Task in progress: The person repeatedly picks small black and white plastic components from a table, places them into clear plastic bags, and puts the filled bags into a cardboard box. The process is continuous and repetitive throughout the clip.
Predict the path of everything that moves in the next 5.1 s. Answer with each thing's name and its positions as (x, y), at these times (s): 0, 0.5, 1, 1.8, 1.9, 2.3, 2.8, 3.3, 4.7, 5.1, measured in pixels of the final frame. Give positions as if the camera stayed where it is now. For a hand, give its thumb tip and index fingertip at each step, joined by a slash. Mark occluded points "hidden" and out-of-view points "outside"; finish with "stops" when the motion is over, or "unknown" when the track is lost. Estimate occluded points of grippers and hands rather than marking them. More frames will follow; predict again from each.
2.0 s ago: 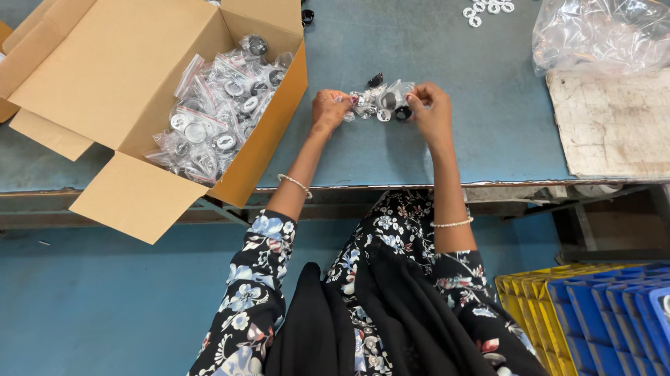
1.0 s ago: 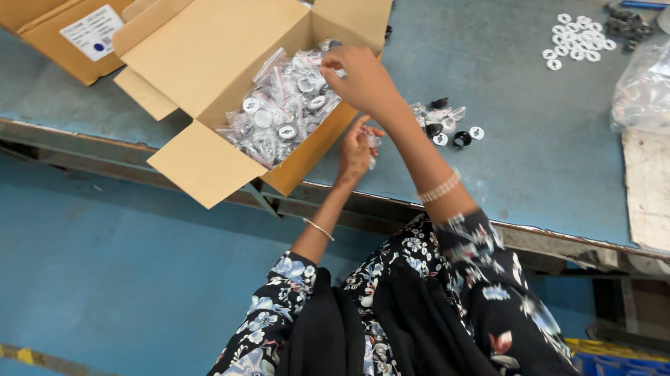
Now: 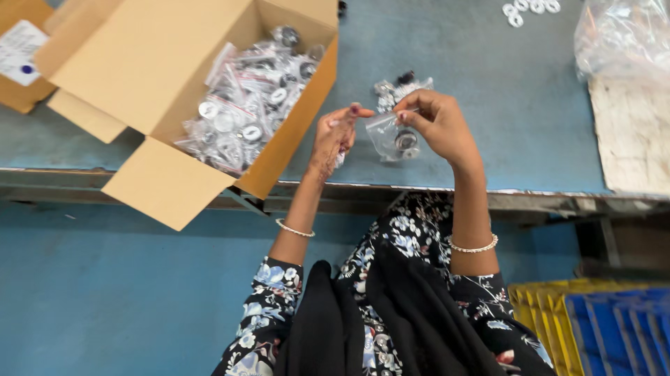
crumpled wad of empty clear bags: (339, 149) (358, 142) (369, 153) hidden hidden hidden hidden (372, 135) (368, 105) (374, 105)
small clear zip bag of parts: (393, 137) (398, 139) (398, 142) (402, 139) (399, 136) (391, 137) (388, 130) (417, 123) (402, 75) (421, 60)
left hand: (354, 110)/(369, 119) (383, 141)/(382, 138) (395, 155)/(391, 156) (395, 145)/(386, 142) (397, 147)/(389, 148) (382, 133)/(376, 130) (382, 118)/(374, 125) (395, 126)/(401, 118) (388, 91)/(389, 93) (390, 92)/(390, 90)
right hand: (401, 114)/(398, 110) (415, 121)/(426, 108) (405, 143)/(398, 148) (406, 140)/(404, 146) (401, 141)/(393, 149) (401, 145)/(403, 158) (411, 141)/(401, 147) (441, 133)/(425, 133) (426, 67)/(427, 68) (444, 38)/(444, 37)

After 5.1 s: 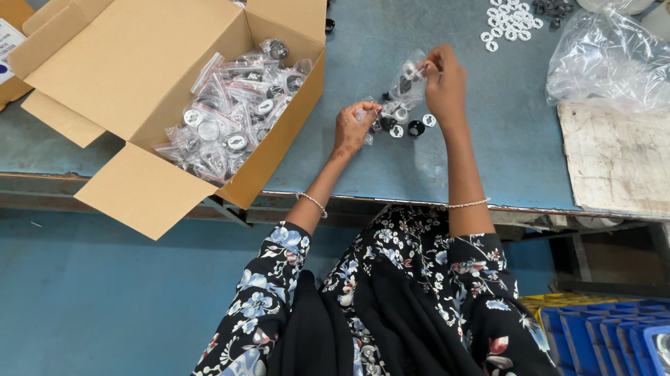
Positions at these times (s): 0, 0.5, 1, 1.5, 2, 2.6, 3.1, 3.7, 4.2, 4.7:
crumpled wad of empty clear bags: (363, 122) (364, 120) (365, 115) (366, 117) (366, 119) (365, 120) (416, 132) (412, 103) (368, 118) (362, 129)
small clear zip bag of parts: (408, 81) (430, 62) (425, 70) (433, 76) (449, 89) (473, 120) (455, 133) (484, 135) hidden hidden
left hand: (378, 110)/(378, 109) (377, 113)/(377, 111) (378, 109)/(379, 107) (378, 112)/(378, 109) (377, 114)/(374, 113) (378, 110)/(379, 109) (440, 129)/(435, 129) (424, 94)/(418, 95) (359, 87)/(375, 102) (332, 126)/(329, 132)
right hand: (430, 62)/(430, 61) (451, 47)/(450, 47) (445, 56)/(445, 55) (458, 67)/(455, 66) (471, 80)/(466, 76) (477, 125)/(485, 113) (466, 123)/(474, 128) (515, 129)/(506, 136) (364, 116)/(367, 111) (244, 125)/(244, 118)

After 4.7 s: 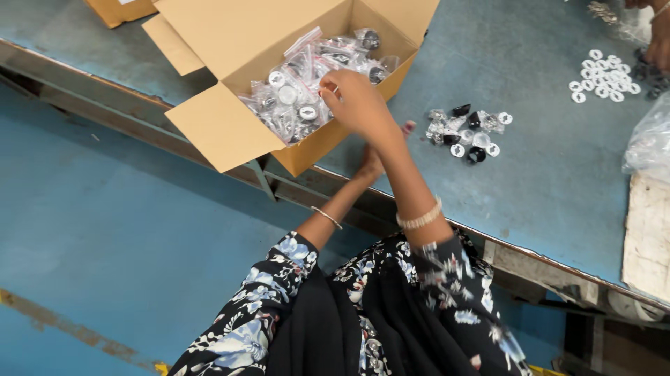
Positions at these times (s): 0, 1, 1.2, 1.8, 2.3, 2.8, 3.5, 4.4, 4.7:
crumpled wad of empty clear bags: (429, 136) (410, 156) (429, 164) (419, 165) (429, 177) (425, 147) (426, 132) (419, 135) (420, 133)
small clear zip bag of parts: hidden (461, 176) (457, 187) (449, 166) (452, 174) (435, 166) (485, 130) (506, 98) (507, 104)
left hand: (399, 123)/(393, 129) (438, 155)/(441, 165) (449, 182)/(447, 179) (446, 176)/(442, 176) (446, 184)/(437, 187) (435, 145)/(424, 142) (445, 131)/(442, 125) (434, 134)/(435, 125) (443, 126)/(436, 121)
right hand: (323, 94)/(324, 88) (478, 162)/(477, 157) (473, 176)/(473, 173) (454, 173)/(448, 171) (458, 176)/(451, 185) (449, 182)/(440, 189) (512, 146)/(508, 148) (543, 90)/(538, 93) (544, 100)/(538, 101)

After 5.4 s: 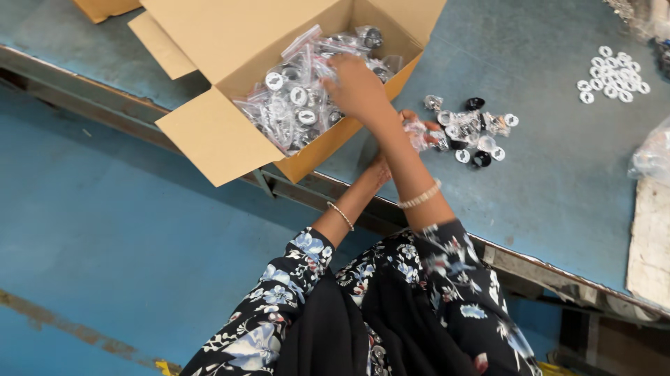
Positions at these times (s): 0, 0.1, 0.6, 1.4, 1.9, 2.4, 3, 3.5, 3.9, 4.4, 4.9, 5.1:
crumpled wad of empty clear bags: (416, 136) (408, 137) (410, 152) (440, 159) (434, 160) (433, 160) (434, 158) (437, 158) (437, 159) (437, 159) (436, 164) (436, 166)
small clear zip bag of parts: (323, 71) (317, 77) (462, 129) (463, 149) (460, 150) (464, 153) (464, 156) stops
left hand: (415, 132)/(414, 123) (418, 137)/(422, 115) (414, 129)/(418, 134) (456, 165)/(454, 155) (452, 164)/(456, 158) (451, 163)/(452, 159) (453, 163)/(453, 162) (456, 166)/(455, 164) (455, 168)/(454, 166) (454, 166)/(453, 165) (457, 172)/(451, 167) (453, 173)/(448, 165)
right hand: (323, 76)/(329, 59) (316, 97)/(326, 81) (473, 123)/(475, 126) (472, 168)/(473, 161) (472, 170)/(472, 164) (473, 170)/(472, 164) (472, 169)/(471, 166) (462, 167)/(462, 163) (466, 167)/(460, 165) (466, 168)/(460, 164) (462, 167)/(459, 167) (461, 167)/(457, 168)

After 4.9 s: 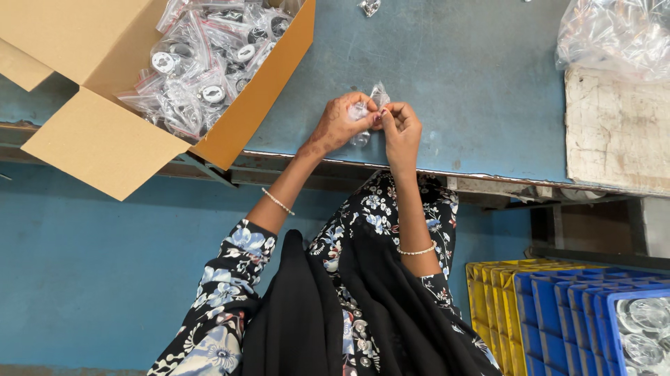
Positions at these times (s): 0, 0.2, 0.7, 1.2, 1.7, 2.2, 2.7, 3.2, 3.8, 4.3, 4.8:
crumpled wad of empty clear bags: (357, 114) (357, 116) (374, 93) (391, 71) (393, 86) (405, 55) (398, 34) (417, 38) (421, 33) (362, 75) (316, 122)
small clear zip bag of parts: (379, 98) (378, 101) (390, 97) (424, 74) (429, 78) (442, 47) (448, 19) (452, 21) (434, 36) hidden hidden
small cluster of black and clear parts: hidden hidden hidden hidden hidden hidden hidden hidden hidden (439, 36) outside
left hand: (378, 116)/(372, 112) (375, 118)/(368, 111) (387, 93)/(380, 75) (408, 65)/(413, 60) (415, 81)/(413, 81) (415, 49)/(401, 49) (406, 31)/(402, 31) (437, 34)/(428, 11) (425, 28)/(426, 23) (367, 51)/(362, 72) (321, 103)/(310, 116)
right hand: (384, 110)/(383, 110) (383, 110)/(381, 112) (395, 110)/(400, 116) (442, 90)/(426, 88) (453, 78)/(448, 83) (473, 45)/(475, 47) (480, 10)/(484, 10) (475, 6)/(475, 7) (444, 44)/(449, 39) (428, 56)/(441, 27) outside

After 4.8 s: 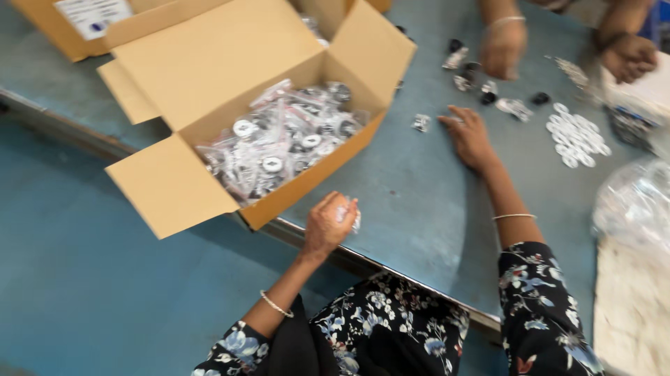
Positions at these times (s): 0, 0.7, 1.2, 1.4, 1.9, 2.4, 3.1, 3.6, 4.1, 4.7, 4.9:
crumpled wad of empty clear bags: (347, 216) (348, 212) (342, 211) (342, 208) (412, 206) (426, 240) (426, 209) (437, 244) (438, 243) (444, 232) (446, 218)
small clear zip bag of parts: hidden hidden (342, 86) (403, 162) (445, 219) (452, 224) (448, 199) (465, 238) (465, 237) (460, 231) (457, 230)
left hand: (356, 202)/(343, 209) (352, 205)/(348, 204) (352, 196)/(349, 189) (361, 187)/(361, 190) (424, 211)/(425, 208) (439, 248)/(437, 244) (440, 212)/(438, 210) (451, 253)/(446, 250) (454, 246)/(445, 248) (451, 239)/(448, 217) (452, 228)/(452, 211)
right hand: (452, 129)/(441, 118) (326, 85)/(323, 72) (366, 70)/(369, 70) (422, 148)/(422, 145) (457, 213)/(463, 203) (456, 244)/(448, 246) (473, 249)/(464, 267) (473, 247)/(450, 248) (470, 247)/(455, 251) (463, 245)/(458, 258) (478, 246)/(467, 249)

